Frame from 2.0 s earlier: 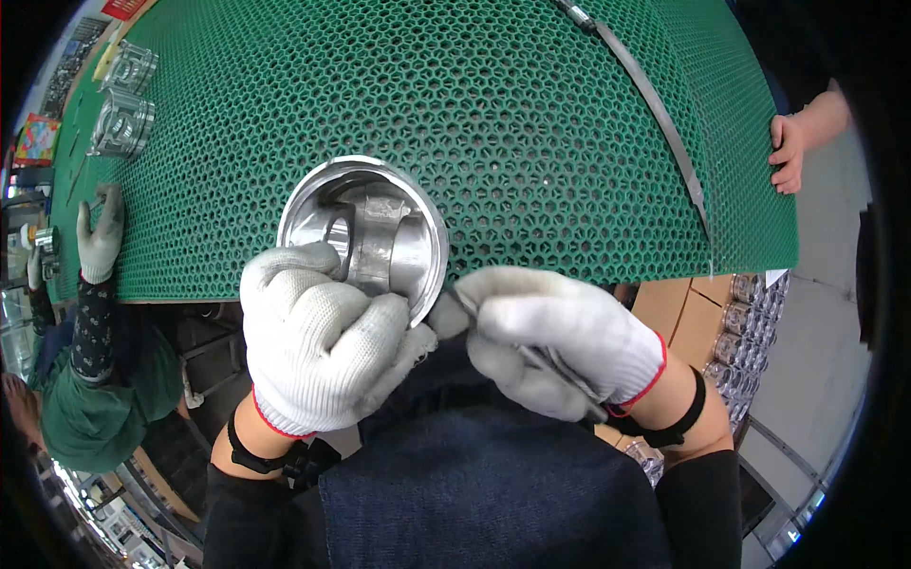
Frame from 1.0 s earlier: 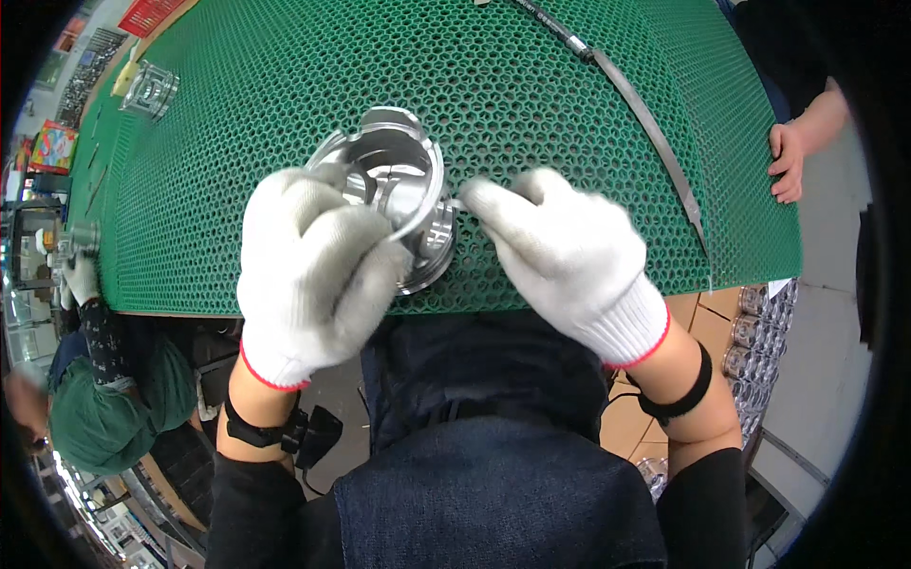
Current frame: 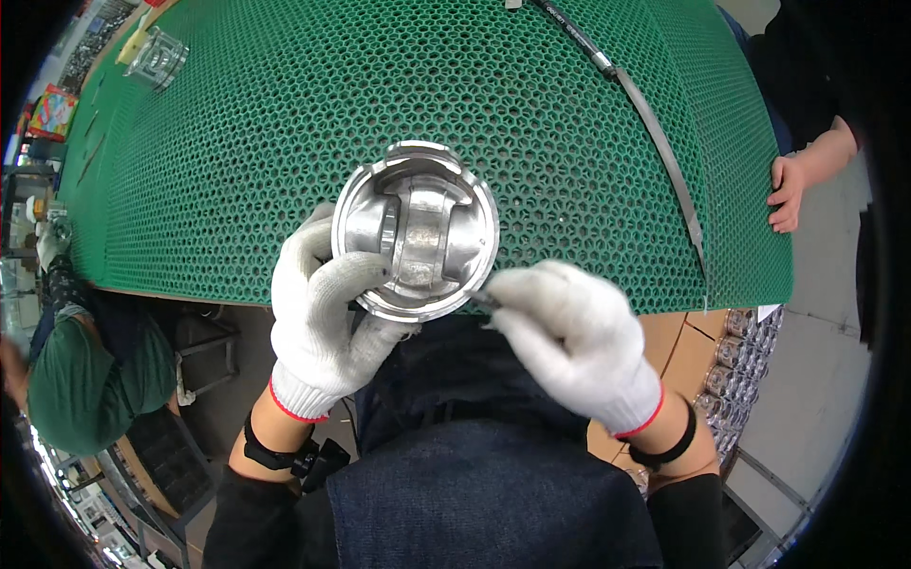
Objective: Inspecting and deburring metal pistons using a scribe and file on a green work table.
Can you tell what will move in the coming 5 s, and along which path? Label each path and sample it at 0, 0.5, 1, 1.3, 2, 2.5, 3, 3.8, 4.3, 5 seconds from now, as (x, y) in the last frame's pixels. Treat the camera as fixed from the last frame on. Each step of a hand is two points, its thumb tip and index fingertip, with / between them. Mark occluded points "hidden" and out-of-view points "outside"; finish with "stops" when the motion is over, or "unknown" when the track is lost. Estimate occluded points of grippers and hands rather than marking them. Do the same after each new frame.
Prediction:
shiny metal piston: (417, 232) (426, 229) (383, 222) (351, 196) (351, 196) (351, 196) (351, 196) (355, 201) (367, 250) hidden
thin metal scribe: (488, 300) (597, 330) hidden hidden hidden hidden hidden hidden (639, 161) (642, 177)
black marker pen: (581, 40) (581, 40) (581, 40) (581, 40) (507, 322) (533, 120) (506, 328) (549, 192) (616, 86) (616, 86)
left hand: (424, 311)/(383, 251) (411, 207)/(417, 138) (375, 203)/(331, 152) (339, 259)/(271, 192) (412, 387)/(389, 322) (327, 309)/(318, 284) (409, 390)/(394, 318) (414, 348)/(393, 198) (388, 304)/(364, 245) (527, 255)/(572, 155)
right hand: (508, 318)/(491, 292) (592, 328)/(571, 302) (624, 266)/(619, 216) (601, 85)/(587, 53) (533, 395)/(494, 337) (556, 172)/(495, 97) (604, 379)/(583, 333) (609, 275)/(608, 223) (622, 230)/(625, 163) (618, 238)/(638, 184)

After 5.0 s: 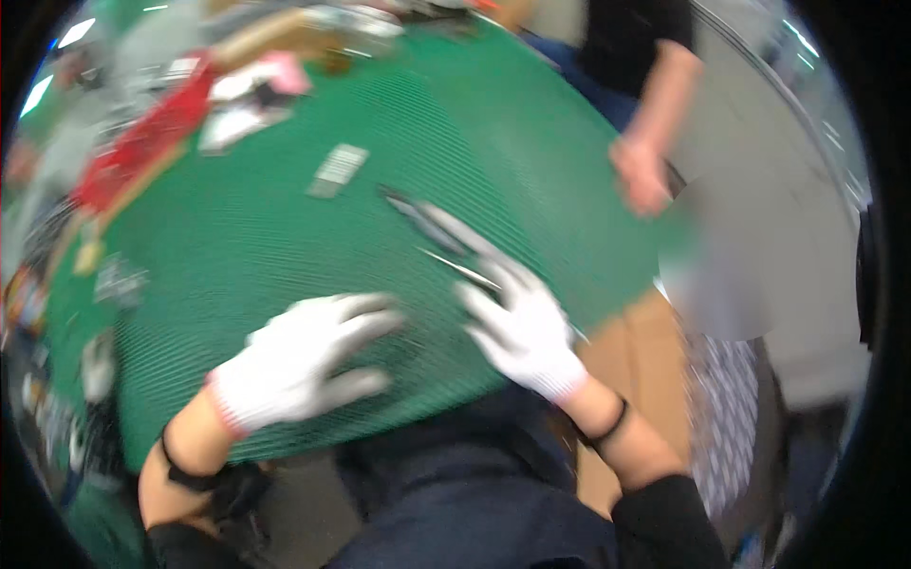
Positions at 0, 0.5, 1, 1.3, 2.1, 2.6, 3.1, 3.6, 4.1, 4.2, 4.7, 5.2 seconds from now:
thin metal scribe: (461, 269) (461, 269) (461, 269) (461, 269) (461, 269) (463, 263) (465, 259) (504, 286) (494, 324) (499, 312) (495, 316) (476, 387)
shiny metal piston: hidden hidden hidden hidden hidden (360, 310) (307, 319) (336, 409) (310, 398) (290, 391) (298, 429) (322, 395)
shiny metal piston: hidden hidden hidden hidden hidden (287, 220) (278, 248) stops
left hand: (378, 381)/(388, 312) (451, 466)/(484, 427) (543, 443)/(550, 400) (541, 457)/(542, 414) (392, 440)/(401, 397) (280, 416)/(288, 394) (345, 414)/(334, 357) (355, 467)/(331, 436) (330, 438)/(306, 410) (247, 396)/(283, 372) (223, 432)/(279, 397) (321, 428)/(305, 411)
right hand: (479, 332)/(469, 291) (625, 488)/(634, 478) (651, 511)/(679, 503) (646, 516)/(667, 504) (644, 471)/(659, 433) (337, 275)/(309, 264) (500, 286)/(474, 265) (513, 300)/(489, 272) (499, 315)/(475, 315) (510, 315)/(491, 307) (500, 319)/(479, 303) (479, 392)/(435, 374)

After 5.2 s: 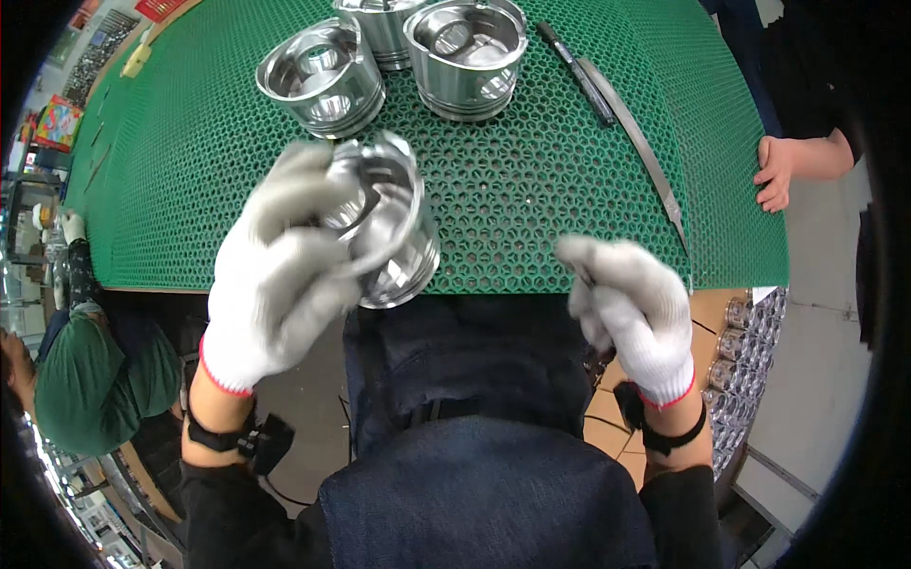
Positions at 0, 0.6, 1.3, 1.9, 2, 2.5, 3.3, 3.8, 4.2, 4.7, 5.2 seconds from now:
thin metal scribe: (587, 282) (504, 326) (663, 203) (503, 304) (518, 293) (590, 235) (643, 235) (666, 236) (606, 276) (498, 336) hidden
flat metal file: (641, 145) (641, 145) (641, 145) (641, 145) (641, 145) (641, 145) (632, 130) (617, 172) stops
shiny metal piston: (376, 220) (404, 235) (369, 234) (413, 236) (416, 234) (427, 236) (423, 237) (443, 245) (489, 270) (492, 251) (325, 219)
left hand: (355, 271)/(341, 239) (419, 322)/(432, 294) (379, 333)/(353, 278) (436, 332)/(438, 296) (439, 329)/(439, 292) (388, 311)/(360, 200) (395, 352)/(331, 178) (369, 262)/(341, 182) (454, 255)/(492, 194) (453, 218)/(483, 166) (324, 395)/(327, 342)
right hand: (585, 289)/(547, 243) (494, 315)/(464, 308) (691, 205)/(611, 169) (519, 287)/(500, 267) (533, 293)/(505, 278) (588, 226)/(557, 207) (662, 175)/(677, 150) (652, 236)/(657, 197) (543, 317)/(541, 306) (502, 341)/(515, 332) (572, 236)/(578, 224)

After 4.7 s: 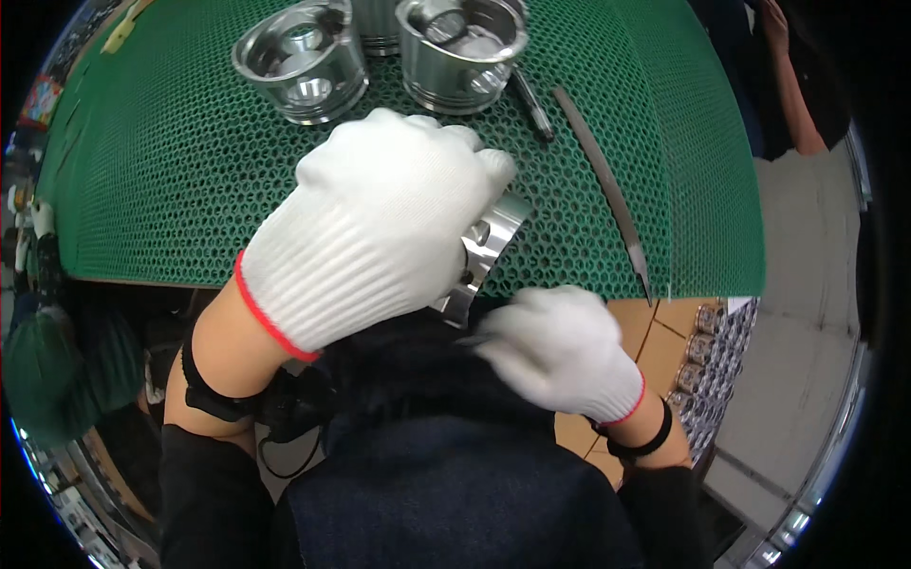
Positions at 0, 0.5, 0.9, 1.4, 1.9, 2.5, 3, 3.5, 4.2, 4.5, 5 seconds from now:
thin metal scribe: (477, 340) hidden hidden hidden hidden hidden hidden hidden hidden (499, 360) (537, 310)
shiny metal piston: (477, 253) (304, 210) (168, 133) (109, 148) (109, 148) hidden hidden hidden hidden hidden hidden
shiny metal piston: (302, 63) (302, 63) (302, 63) (295, 70) (318, 262) (267, 181) (324, 187) (314, 194) (366, 198) (367, 241) (334, 204)
left hand: (439, 216)/(473, 165) (298, 398)/(302, 345) (194, 172)/(181, 134) (322, 134)/(312, 61) (339, 339)/(318, 294) (259, 249)/(258, 202) (313, 262)/(313, 192) (276, 241)/(267, 228) (340, 230)/(335, 211) (383, 338)/(389, 307) (401, 373)/(368, 289)
right hand: (482, 346)/(495, 337) (558, 242)/(565, 231) (553, 246)/(561, 231) (552, 252)/(555, 230) (564, 242)/(561, 221) (573, 250)/(568, 229) (491, 355)/(445, 329) (372, 568)/(314, 544) (475, 226)/(452, 190) (466, 314)/(427, 329) (537, 295)/(500, 288)

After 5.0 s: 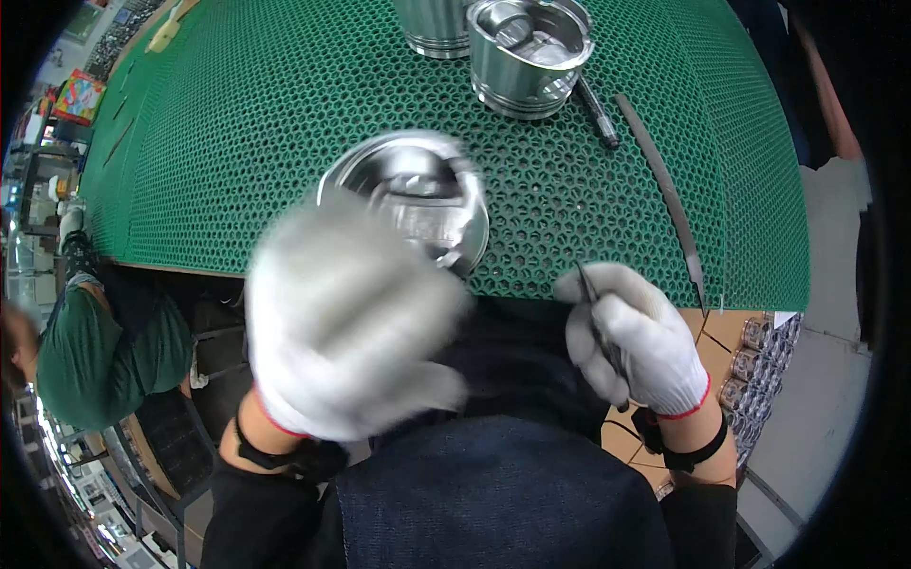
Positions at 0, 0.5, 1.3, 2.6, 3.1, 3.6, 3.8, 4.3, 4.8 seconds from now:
thin metal scribe: (598, 316) hidden hidden (551, 290) (623, 257) (619, 250) (604, 252) (605, 269) (626, 257)
shiny metal piston: (406, 206) (461, 177) (448, 226) (534, 224) (366, 190) (346, 134) (192, 120) (183, 111) (183, 111)
shiny metal piston: (530, 54) (530, 54) (530, 54) (530, 54) (530, 54) (530, 54) (530, 54) (489, 70) (452, 267)
left hand: (467, 377)/(441, 292) (455, 242)/(457, 201) (443, 304)/(410, 241) (522, 169)/(540, 138) (336, 192)/(291, 118) (355, 200)/(357, 153) (190, 132)/(176, 104) (492, 144)/(484, 73) (436, 346)/(433, 292)
right hand: (599, 301)/(561, 292) (556, 211)/(539, 182) (543, 298)/(527, 265) (549, 296)/(578, 294) (627, 264)/(629, 256) (615, 259)/(626, 248) (600, 254)/(615, 249) (603, 270)/(612, 257) (615, 257)/(621, 241)

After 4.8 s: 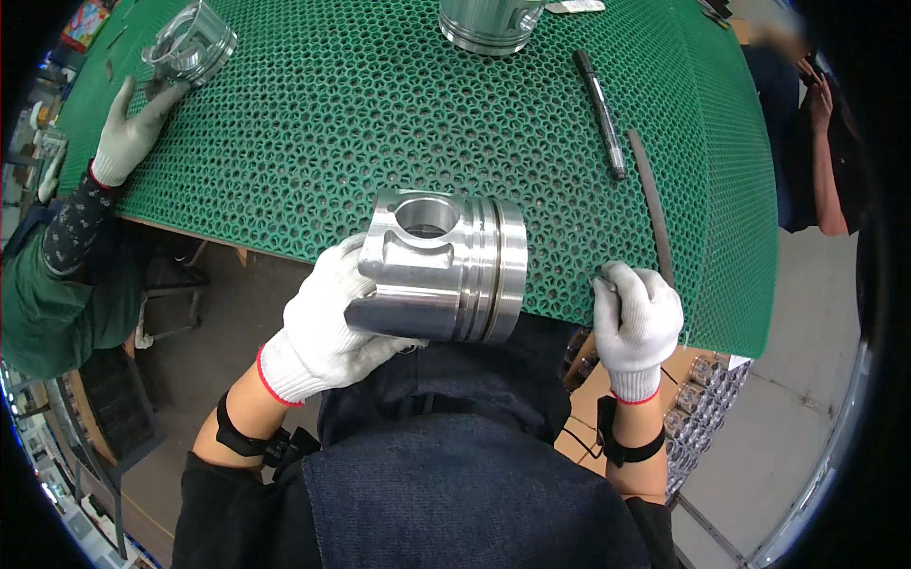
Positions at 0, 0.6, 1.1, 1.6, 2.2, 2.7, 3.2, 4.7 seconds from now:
thin metal scribe: (609, 284) (604, 283) (442, 388) (573, 315) (606, 258) (587, 252) (522, 313) (558, 236)
shiny metal piston: (441, 266) (321, 319) (328, 397) (356, 284) (364, 204) (477, 185) (480, 209) (457, 202)
left hand: (409, 343)/(419, 289) (176, 213)/(296, 259) (129, 300)/(298, 332) (240, 180)/(348, 167) (379, 256)/(375, 191) (444, 204)/(430, 169) (468, 310)/(477, 282) (443, 310)/(465, 275)
right hand: (598, 282)/(608, 270) (593, 286)/(600, 262) (467, 388)/(452, 372) (572, 334)/(558, 298) (609, 268)/(589, 231) (589, 270)/(585, 220) (536, 318)/(490, 309) (569, 257)/(557, 218)

